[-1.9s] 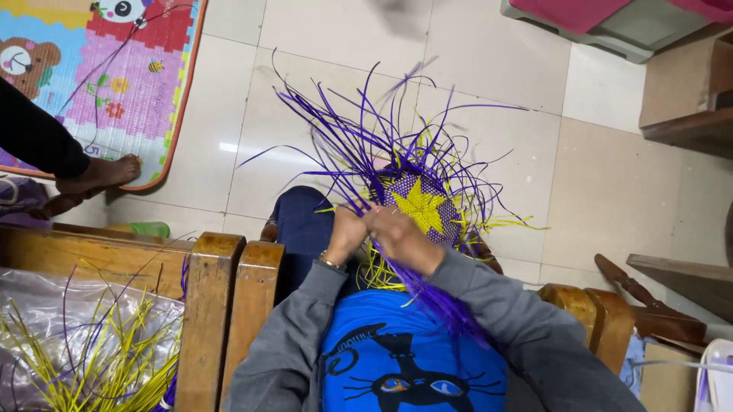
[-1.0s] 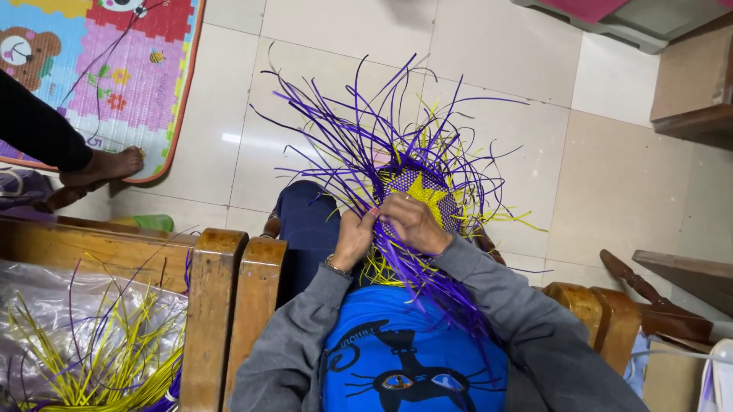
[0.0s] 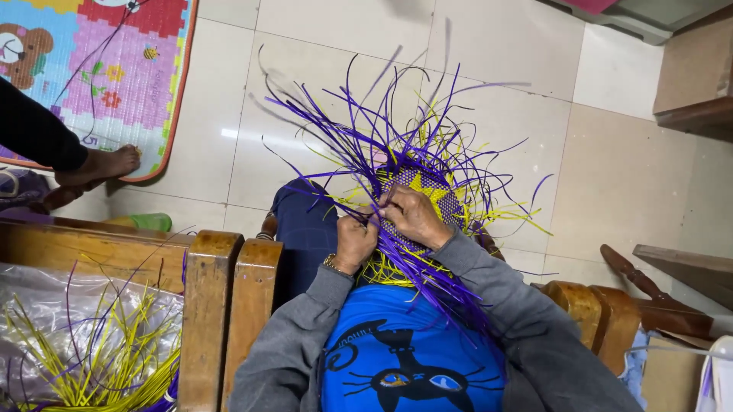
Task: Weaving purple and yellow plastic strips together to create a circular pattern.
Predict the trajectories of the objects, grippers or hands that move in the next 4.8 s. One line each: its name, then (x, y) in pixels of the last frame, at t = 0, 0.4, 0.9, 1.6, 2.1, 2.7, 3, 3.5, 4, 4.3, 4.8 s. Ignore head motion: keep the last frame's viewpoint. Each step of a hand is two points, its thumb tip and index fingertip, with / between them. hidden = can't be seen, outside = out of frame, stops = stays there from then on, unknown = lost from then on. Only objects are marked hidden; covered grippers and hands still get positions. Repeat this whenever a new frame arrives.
left hand: (376, 209)/(381, 215) (375, 213)/(375, 219) (384, 204)/(385, 213) (386, 201)/(384, 203) (383, 199)/(383, 203) (371, 219)/(374, 226) (368, 222)/(371, 224) (365, 221)/(370, 224) (369, 223)/(374, 225) (368, 225)/(374, 227) (363, 225)/(369, 227)
right hand: (383, 207)/(380, 206) (392, 208)/(387, 211) (394, 200)/(387, 202) (399, 242)/(397, 250) (396, 238)/(394, 236) (381, 223)/(369, 212) (383, 212)/(371, 212) (385, 205)/(376, 205) (369, 215)/(373, 216) (376, 234)/(382, 236) (375, 239)/(377, 243)

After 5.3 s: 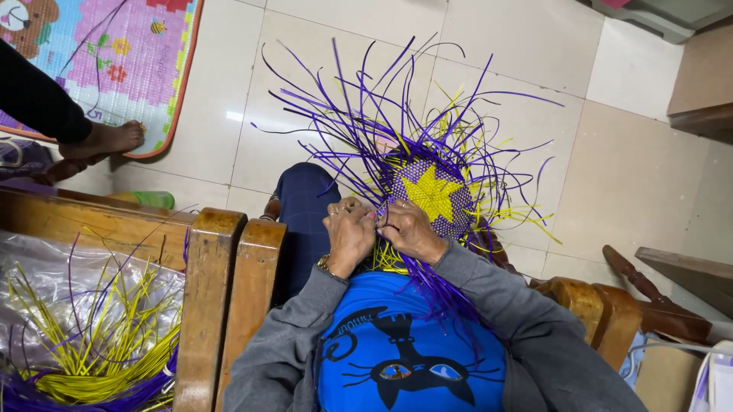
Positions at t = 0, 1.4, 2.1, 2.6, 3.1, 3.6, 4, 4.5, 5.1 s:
left hand: (373, 215)/(372, 210) (374, 215)/(376, 212) (379, 214)/(380, 214) (371, 210)/(372, 210) (370, 212)/(377, 212) (376, 212)/(382, 215) stops
right hand: (378, 225)/(382, 230) (378, 204)/(376, 208) (376, 204)/(378, 207) (396, 197)/(391, 199) (387, 225)/(384, 226) (390, 215)/(394, 222) (421, 171)/(410, 183) (380, 206)/(379, 205) (386, 200)/(381, 200)

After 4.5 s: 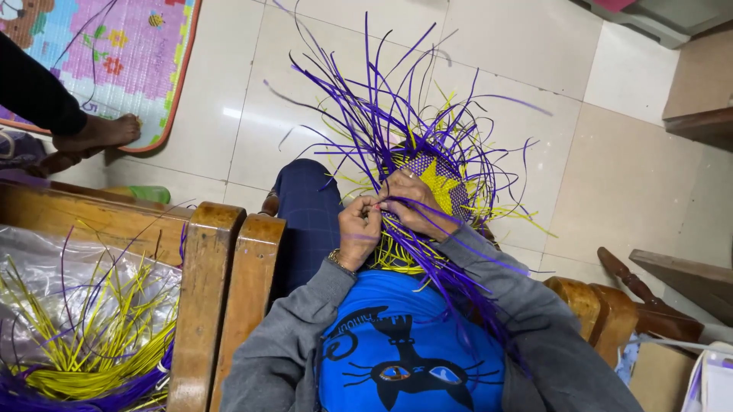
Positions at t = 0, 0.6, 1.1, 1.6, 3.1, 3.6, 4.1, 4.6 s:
left hand: (376, 208)/(381, 206) (384, 206)/(385, 209) (379, 208)/(381, 213) (385, 206)/(389, 203) (386, 202)/(390, 204) (401, 198)/(402, 207) (400, 195)/(396, 190) (397, 204)/(406, 192)
right hand: (380, 202)/(378, 201) (385, 196)/(380, 195) (390, 213)/(387, 213) (390, 202)/(386, 194) (400, 205)/(392, 207) (394, 251)/(405, 233) (406, 205)/(405, 197) (406, 197)/(398, 189)

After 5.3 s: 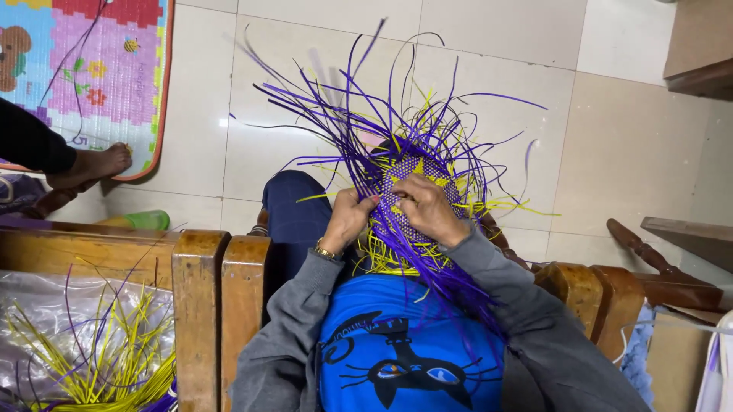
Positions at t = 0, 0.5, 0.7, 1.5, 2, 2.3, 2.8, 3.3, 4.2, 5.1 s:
purple and yellow woven piece with star pattern: (418, 191) (418, 191) (418, 191) (420, 191) (420, 191) (415, 192) (397, 195) (387, 195) (385, 196) (390, 192)
left hand: (376, 196)/(380, 201) (376, 198)/(381, 201) (379, 198)/(382, 192) (380, 195)/(383, 197) (388, 199)/(386, 206) (378, 196)/(378, 200) (360, 198)/(362, 208) (343, 220)/(346, 220) stops
right hand: (398, 199)/(393, 192) (381, 183)/(377, 187) (382, 190)/(380, 192) (386, 192)/(383, 187) (394, 186)/(389, 192) (386, 190)/(384, 196) (377, 221)/(359, 235) (366, 218)/(360, 214) (343, 224)/(342, 225) (338, 217)/(339, 215)

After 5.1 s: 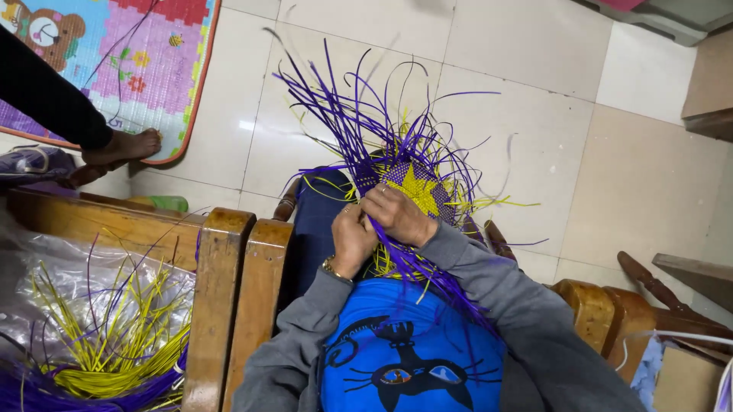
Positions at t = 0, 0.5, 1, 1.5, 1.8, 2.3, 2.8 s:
left hand: (367, 215)/(367, 215) (371, 207)/(373, 211) (362, 206)/(368, 204) (373, 212)/(373, 212) (367, 209)/(370, 205) (370, 209)/(373, 204) (377, 203)/(378, 215)
right hand: (362, 210)/(362, 208) (375, 213)/(374, 217) (373, 202)/(363, 201) (367, 210)/(365, 201) (377, 203)/(372, 202) (373, 204)/(371, 205) (372, 248)/(391, 238)

